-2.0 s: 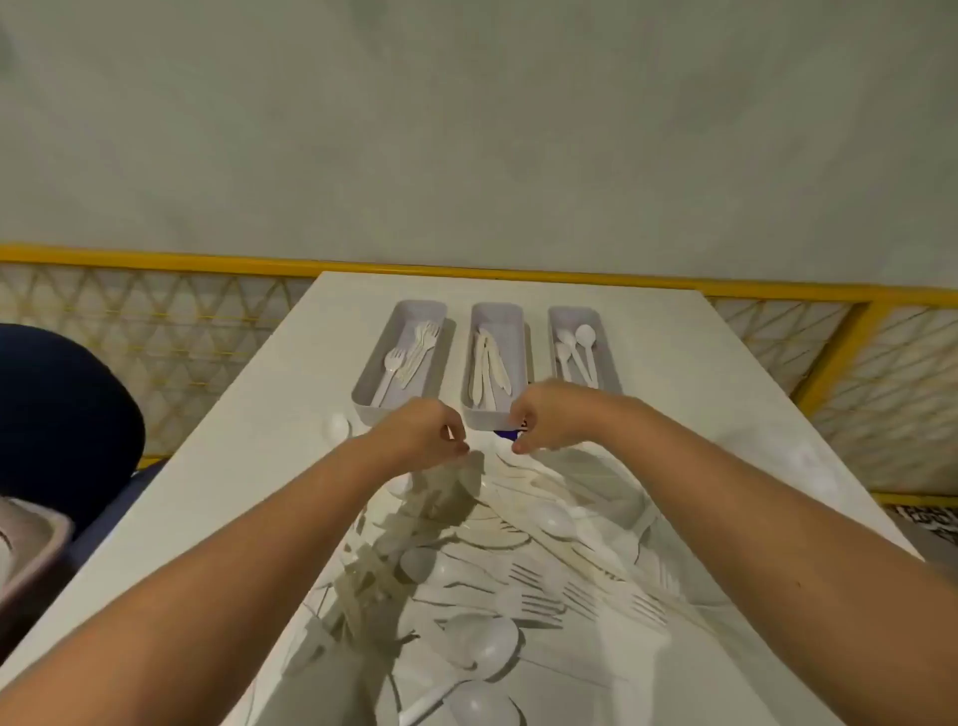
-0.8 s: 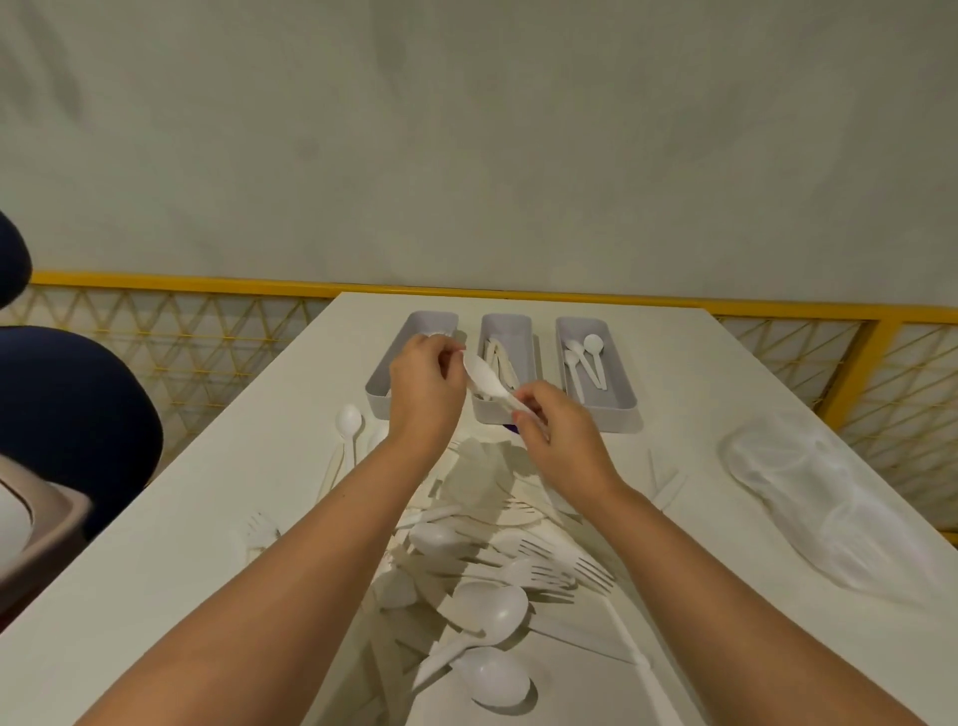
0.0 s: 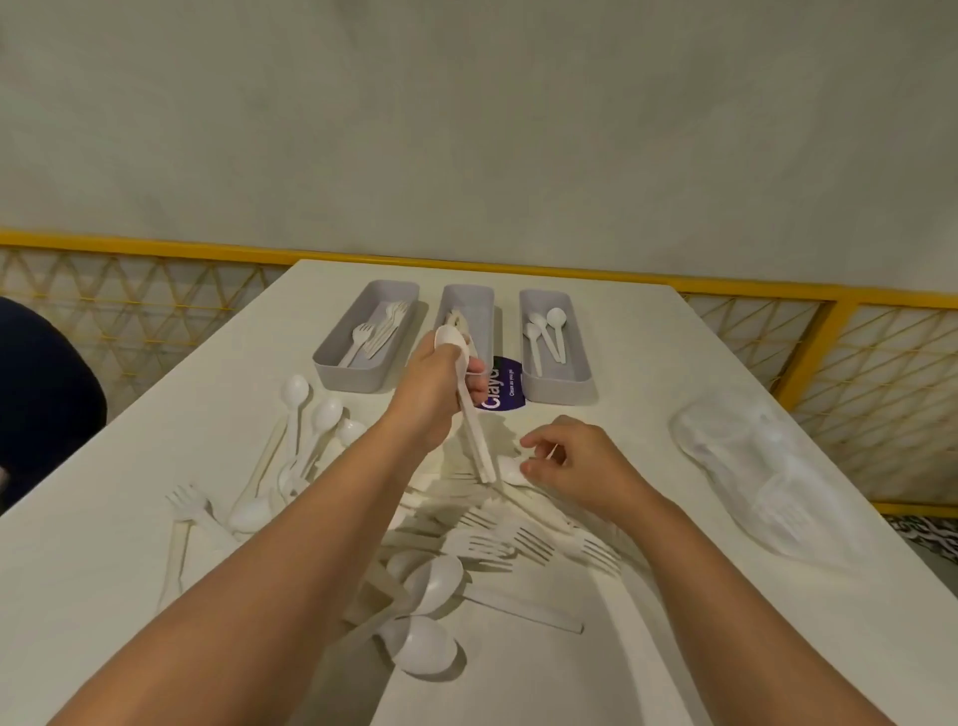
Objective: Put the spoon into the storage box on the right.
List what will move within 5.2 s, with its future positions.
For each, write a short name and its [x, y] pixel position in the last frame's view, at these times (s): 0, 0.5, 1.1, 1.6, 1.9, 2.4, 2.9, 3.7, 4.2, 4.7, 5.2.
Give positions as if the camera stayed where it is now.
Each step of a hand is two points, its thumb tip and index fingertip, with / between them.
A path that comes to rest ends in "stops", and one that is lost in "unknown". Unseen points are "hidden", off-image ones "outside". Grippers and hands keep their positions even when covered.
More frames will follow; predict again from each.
bunch of white plastic spoons: [467, 401] [393, 412] [421, 425] [463, 333] [552, 317] [551, 330] stops
bunch of cream plastic knives: hidden hidden hidden hidden hidden hidden hidden [458, 419] [449, 391] [410, 391] [422, 408]
left hand: [452, 359]/[466, 341] [384, 354]/[398, 350] [428, 364]/[446, 368] [448, 310]/[464, 323] [497, 349]/[500, 313] [527, 372]/[535, 354] [469, 375]/[473, 373] [459, 420]/[452, 422] [461, 339]/[477, 361] [410, 334]/[421, 348] [425, 352]/[435, 365]
right hand: [521, 458]/[518, 436] [514, 441]/[513, 462] [433, 374]/[425, 377] [469, 355]/[458, 321] [548, 329]/[552, 321] [544, 331]/[552, 334] [515, 382]/[505, 379] [502, 452]/[492, 448] [454, 396]/[456, 392] [570, 519]/[568, 496] [537, 362]/[539, 365]

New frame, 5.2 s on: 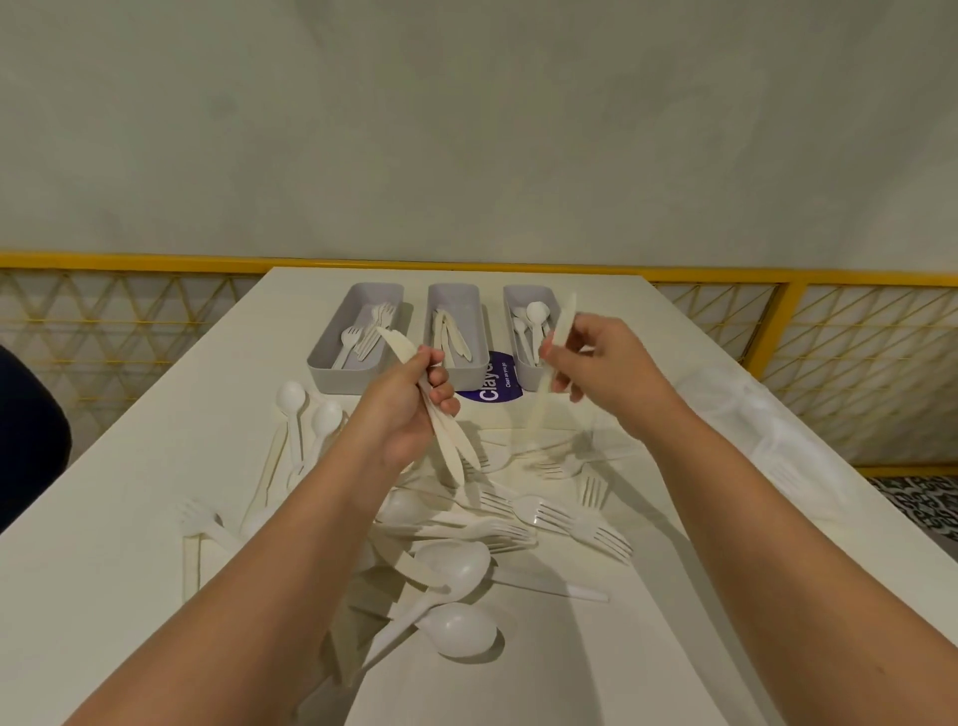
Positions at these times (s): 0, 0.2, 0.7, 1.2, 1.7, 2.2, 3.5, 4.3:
bunch of cream plastic knives: [431, 401] [445, 414] [416, 395] [399, 402] [413, 415] [417, 383] [443, 332] [453, 325]
left hand: [430, 347]/[443, 358] [444, 349]/[454, 372] [419, 344]/[416, 362] [394, 348]/[397, 365] [405, 346]/[424, 373] [411, 332]/[420, 341] [437, 370]/[445, 352] [427, 412]/[440, 410]
right hand: [543, 347]/[544, 351] [528, 329]/[531, 325] [509, 370]/[496, 374] [505, 418]/[500, 415] [456, 335]/[451, 333] [434, 376]/[417, 352] [463, 318]/[462, 313] [525, 448]/[510, 437]

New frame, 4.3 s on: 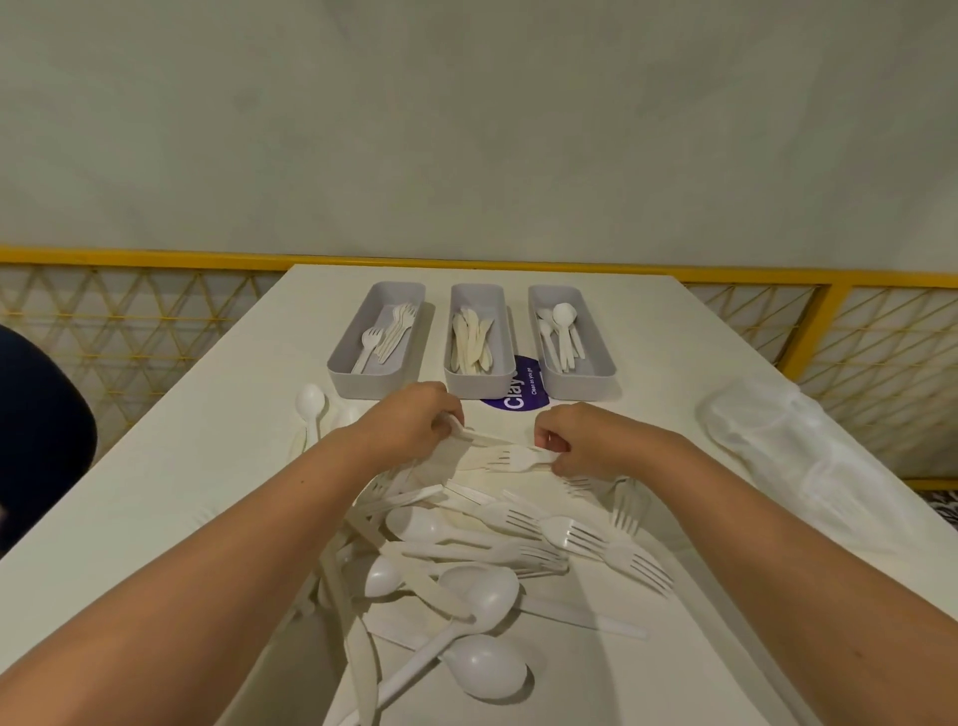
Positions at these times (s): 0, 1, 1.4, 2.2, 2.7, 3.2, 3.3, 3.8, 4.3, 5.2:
bunch of white plastic forks: [476, 436] [475, 393] [477, 397] [500, 411] [506, 420] [506, 421] [493, 416] [451, 412] [360, 353] [377, 304]
left hand: [450, 421]/[464, 419] [437, 338]/[470, 329] [476, 345]/[479, 329] [490, 350]/[496, 334] [497, 357]/[504, 339] [518, 338]/[541, 352] [499, 354]/[520, 362] [406, 358]/[445, 366] [357, 324]/[400, 338] [339, 338]/[339, 321]
right hand: [554, 462]/[538, 450] [492, 376]/[472, 368] [553, 391]/[535, 395] [623, 443]/[596, 428] [604, 482]/[608, 477] [506, 370]/[495, 385] [482, 373]/[479, 378] [433, 366]/[442, 379] [385, 349]/[367, 354] [401, 319]/[388, 318]

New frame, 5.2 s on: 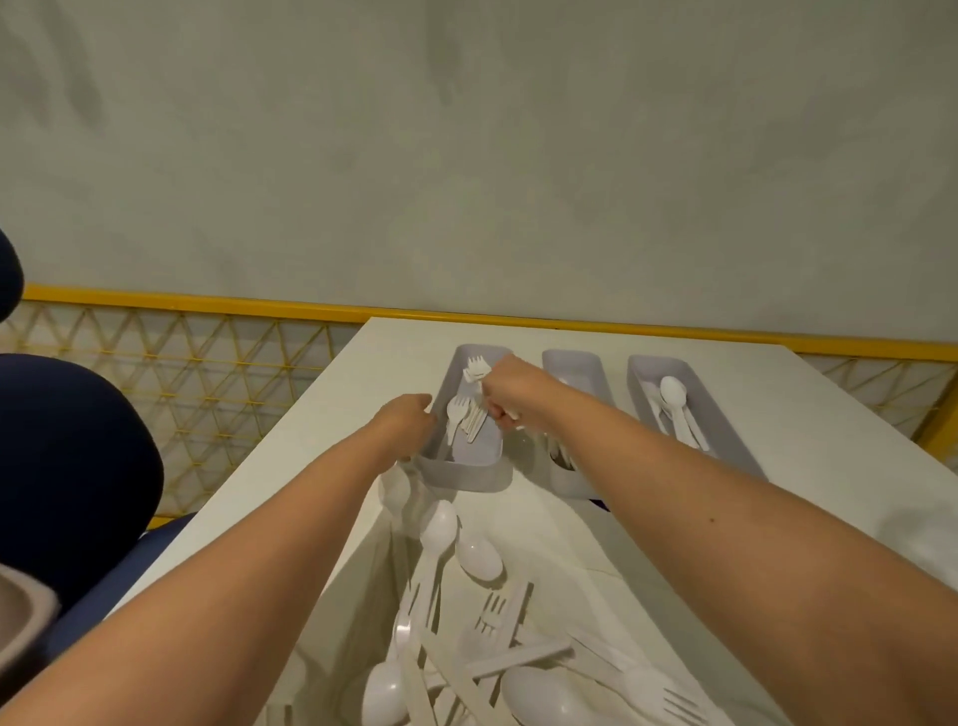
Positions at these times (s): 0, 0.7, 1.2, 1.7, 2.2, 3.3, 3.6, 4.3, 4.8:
bunch of white plastic forks: [484, 385] [473, 416] [480, 403] stops
bunch of white plastic spoons: [428, 564] [428, 564] [432, 563] [386, 468] [379, 499] [339, 518] [387, 538] [493, 546] [517, 542]
left hand: [429, 413]/[426, 391] [429, 411]/[422, 415] [459, 542]/[431, 538] [397, 391]/[420, 411] [388, 399]/[426, 432] [356, 421]/[363, 461] [403, 445]/[404, 476] [490, 475]/[502, 474] [494, 434]/[513, 455]
right hand: [500, 397]/[488, 396] [467, 395]/[461, 394] [491, 565]/[501, 556] [545, 380]/[515, 377] [405, 395]/[402, 396] [373, 475]/[372, 471] [415, 535]/[406, 540] [611, 725]/[616, 722] [630, 582]/[648, 591]

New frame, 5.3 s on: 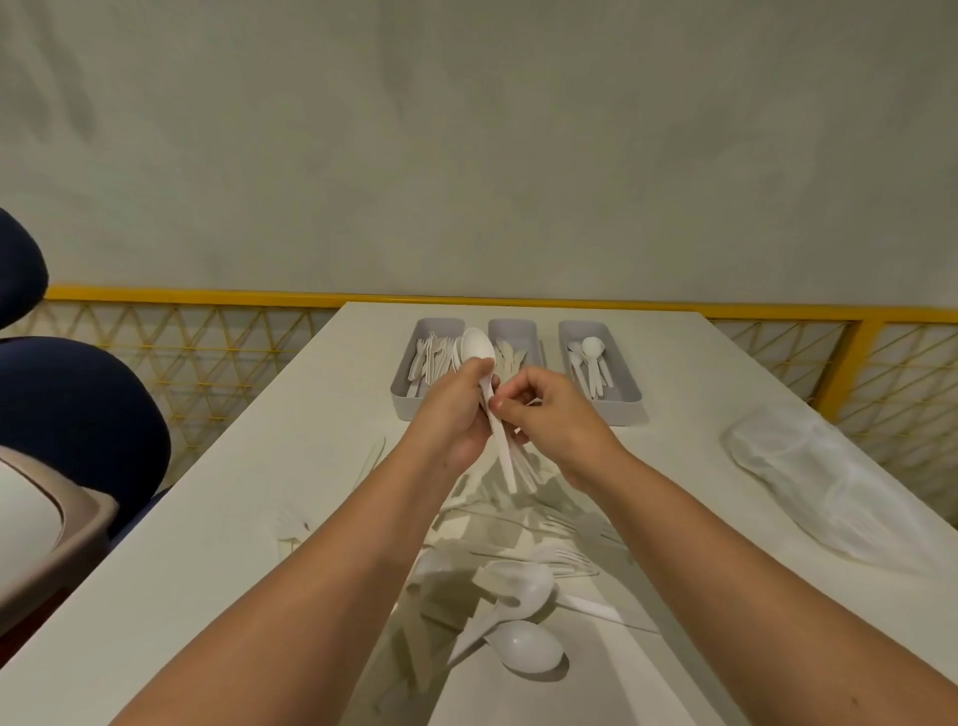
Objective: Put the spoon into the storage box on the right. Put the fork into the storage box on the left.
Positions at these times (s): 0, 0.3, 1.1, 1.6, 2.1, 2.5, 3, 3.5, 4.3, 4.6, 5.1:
bunch of white plastic spoons: [493, 409] [518, 371] [598, 357] stops
bunch of cream plastic knives: hidden hidden hidden hidden [562, 464] [562, 464] [524, 457] [547, 437] [547, 394] [574, 400] [555, 401]
left hand: [492, 366]/[506, 377] [517, 351]/[527, 361] [579, 391]/[585, 387] [574, 395]/[587, 386] [531, 435]/[537, 436] [487, 420]/[496, 423] [479, 451]/[449, 444] [474, 444]/[471, 447] [503, 394]/[511, 394] [529, 355]/[538, 353] [491, 552]/[512, 526]
right hand: [488, 395]/[494, 401] [510, 391]/[509, 366] [591, 365]/[591, 365] [580, 360]/[583, 356] [562, 435]/[554, 430] [554, 470]/[552, 467] [563, 474]/[555, 471] [580, 466]/[579, 464] [570, 434]/[559, 443] [562, 427]/[544, 426] [547, 427]/[543, 441]

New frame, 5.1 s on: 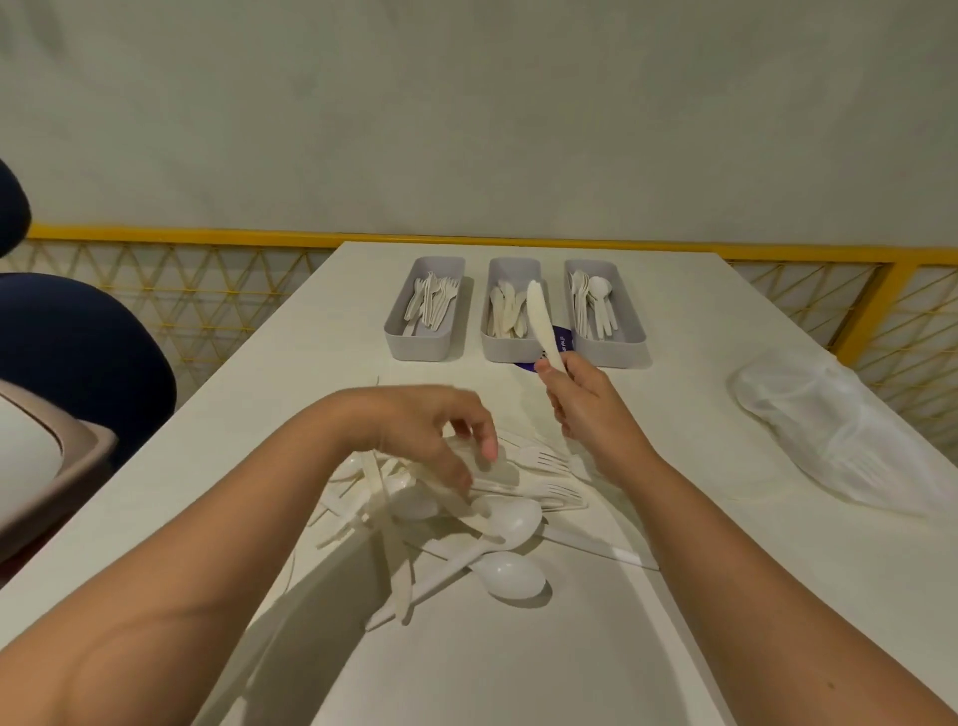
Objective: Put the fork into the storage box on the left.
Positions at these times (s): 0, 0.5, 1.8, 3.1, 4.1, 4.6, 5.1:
bunch of cream plastic knives: [545, 332] [543, 348] [523, 288] [498, 306] stops
white plastic fork: hidden hidden hidden [382, 443] [386, 428] [392, 394] [387, 388]
white plastic fork: hidden hidden hidden [424, 454] [419, 448] [418, 455] [412, 383]
left hand: [477, 486]/[499, 462] [498, 430]/[498, 426] [492, 331]/[503, 332] [430, 377]/[429, 375] [406, 380]/[410, 392] [411, 351]/[413, 364] [409, 344]/[413, 357]
right hand: [541, 365]/[536, 378] [535, 379]/[529, 400] [530, 307]/[519, 308] [433, 400]/[427, 400] [421, 434]/[433, 422] [442, 423]/[419, 402] [427, 378]/[422, 380]

